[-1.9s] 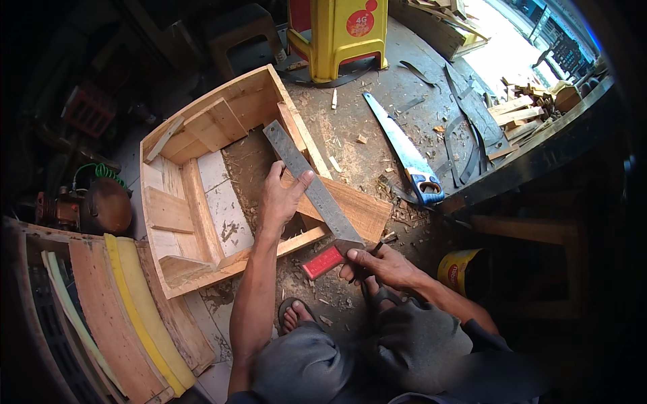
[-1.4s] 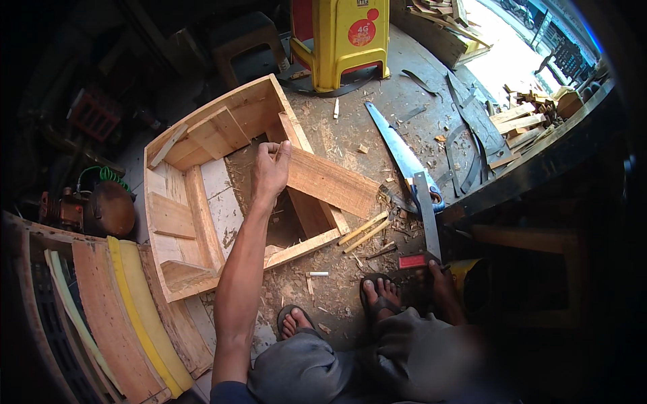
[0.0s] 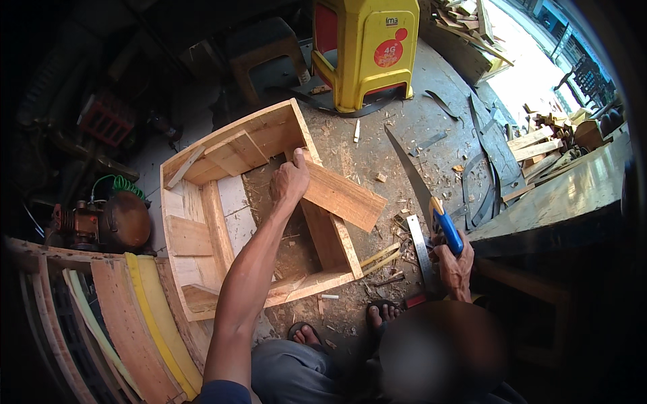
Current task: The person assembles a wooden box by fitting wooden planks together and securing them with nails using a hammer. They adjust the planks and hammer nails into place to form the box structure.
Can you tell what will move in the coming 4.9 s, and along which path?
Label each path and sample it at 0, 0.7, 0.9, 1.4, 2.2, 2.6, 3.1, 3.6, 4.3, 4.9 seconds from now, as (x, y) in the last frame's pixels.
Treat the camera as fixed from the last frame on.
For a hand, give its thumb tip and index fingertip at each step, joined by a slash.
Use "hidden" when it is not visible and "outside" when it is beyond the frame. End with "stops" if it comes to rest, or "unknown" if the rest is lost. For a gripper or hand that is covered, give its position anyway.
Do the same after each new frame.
short wooden plank: (339, 195) (348, 213) (350, 214) (349, 215) (345, 218) (344, 215) (345, 212) (346, 217) stops
blue-handled hand saw: (425, 197) (353, 215) (344, 204) (354, 205) (353, 179) (348, 182) (344, 175) (378, 234) (343, 177) (399, 256)
left hand: (298, 148)/(294, 170) (311, 161)/(310, 184) (310, 161)/(310, 184) (309, 164)/(308, 185) (307, 160)/(305, 186) (305, 158)/(304, 185) (310, 161)/(309, 184) (307, 164)/(308, 188) (311, 162)/(311, 187) (311, 164)/(313, 187)
right hand: (438, 244)/(442, 241) (378, 334)/(398, 339) (385, 349)/(390, 357) (394, 337)/(411, 340) (379, 265)/(393, 267) (378, 267)/(389, 269) (366, 249)/(377, 251) (416, 371)/(424, 361) (363, 247)/(376, 251) outside/(452, 399)

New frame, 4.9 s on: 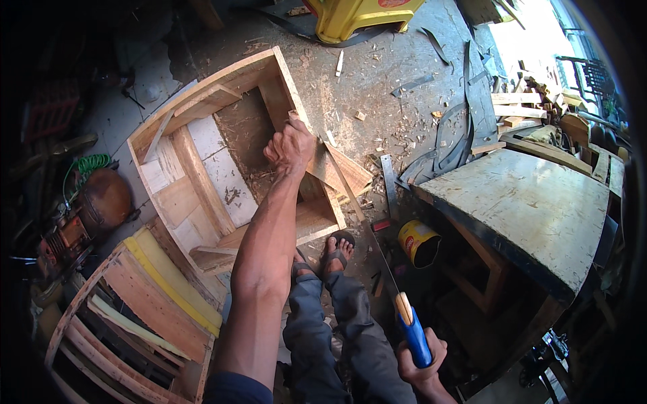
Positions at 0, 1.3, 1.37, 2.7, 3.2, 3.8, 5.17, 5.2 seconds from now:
blue-handled hand saw: (384, 265) (342, 179) (336, 147) (351, 207) (370, 257) (337, 180) (355, 241) (367, 265)
right hand: (402, 340)/(406, 338) (369, 235)/(371, 233) (359, 212)/(363, 214) (367, 272)/(373, 271) (390, 334)/(393, 333) (352, 236)/(359, 237) (364, 295)/(375, 282) (373, 328)/(384, 310)

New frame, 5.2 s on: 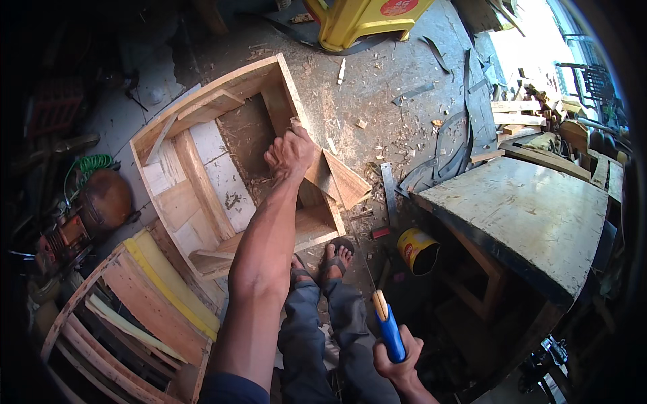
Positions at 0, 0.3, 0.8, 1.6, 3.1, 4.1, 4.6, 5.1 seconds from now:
blue-handled hand saw: (368, 269) (333, 176) (357, 249) (348, 219) (347, 205) (357, 241) (371, 276) (367, 260)
right hand: (371, 332)/(383, 314) (343, 229)/(352, 231) (369, 323)/(375, 313) (361, 285)/(366, 275) (359, 267)/(366, 269) (371, 311)/(377, 304) (386, 341)/(392, 338) (380, 328)/(383, 318)

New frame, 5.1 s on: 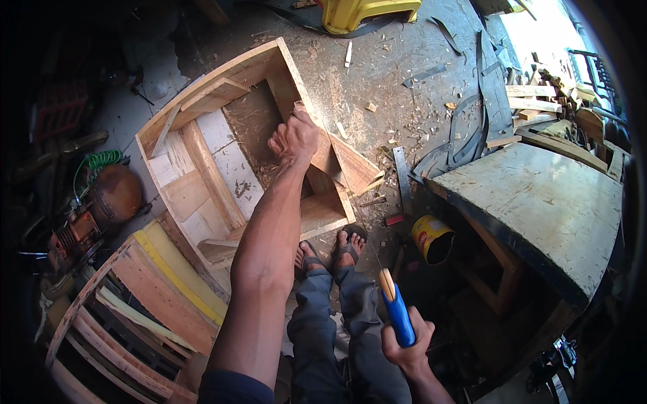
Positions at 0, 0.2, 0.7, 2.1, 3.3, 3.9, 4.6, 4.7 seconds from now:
blue-handled hand saw: (376, 252) (345, 183) (369, 246) (372, 271) (377, 271) (340, 183) stops
left hand: (297, 110)/(298, 128) (298, 107)/(297, 125) (299, 107)/(297, 126) (297, 107)/(299, 125) (293, 105)/(292, 124) (290, 104)/(287, 123) stops
right hand: (387, 323)/(391, 314) (358, 252)/(367, 254) (375, 324)/(385, 326) (378, 330)/(385, 333) (380, 359)/(390, 345) (346, 262)/(357, 259) (343, 236)/(351, 229) (346, 249)/(354, 242)

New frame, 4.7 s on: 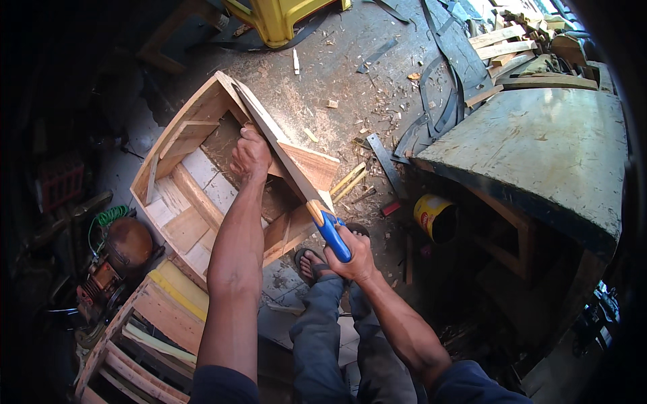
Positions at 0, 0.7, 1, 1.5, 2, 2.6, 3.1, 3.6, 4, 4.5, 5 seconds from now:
short wooden plank: (298, 165) (299, 160) (297, 159) (300, 158) (296, 157) (283, 156) (273, 202) (295, 195) (293, 190) (286, 194) (303, 183)
blue-handled hand saw: (298, 178) (292, 164) (341, 244) (313, 187) (356, 249) (351, 106) (359, 110) stops
left hand: (244, 127)/(250, 145) (246, 124)/(252, 141) (247, 124)/(253, 140) (247, 126)/(254, 143) (245, 127)/(254, 145) (240, 128)/(252, 147) (246, 222)/(260, 202) (292, 208)/(290, 193) (294, 207)/(289, 189) (289, 211)/(282, 194) (308, 202)/(296, 183)
right hand: (327, 245)/(334, 236) (315, 229)/(323, 224) (364, 323)/(370, 310) (340, 253)/(348, 244) (390, 319)/(400, 323) (360, 175)/(364, 154) (292, 179)/(288, 158) (307, 172)/(307, 158) (306, 179)/(305, 166) (306, 185)/(305, 169) (321, 181)/(321, 168)

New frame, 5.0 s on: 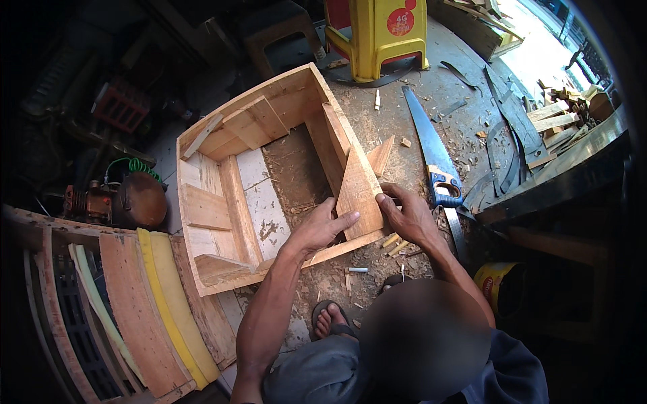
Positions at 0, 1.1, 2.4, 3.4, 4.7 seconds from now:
short wooden plank: (360, 196) (336, 180) (282, 180) (334, 190) (342, 141)
left hand: (361, 214)/(350, 202) (328, 189)/(323, 181) (289, 190)/(265, 181) (309, 155)/(292, 148) (339, 112)/(326, 117)
right hand: (382, 195)/(384, 187) (389, 204)/(394, 190) (382, 205)/(381, 198) (353, 228)/(355, 191) (445, 194)/(449, 191)

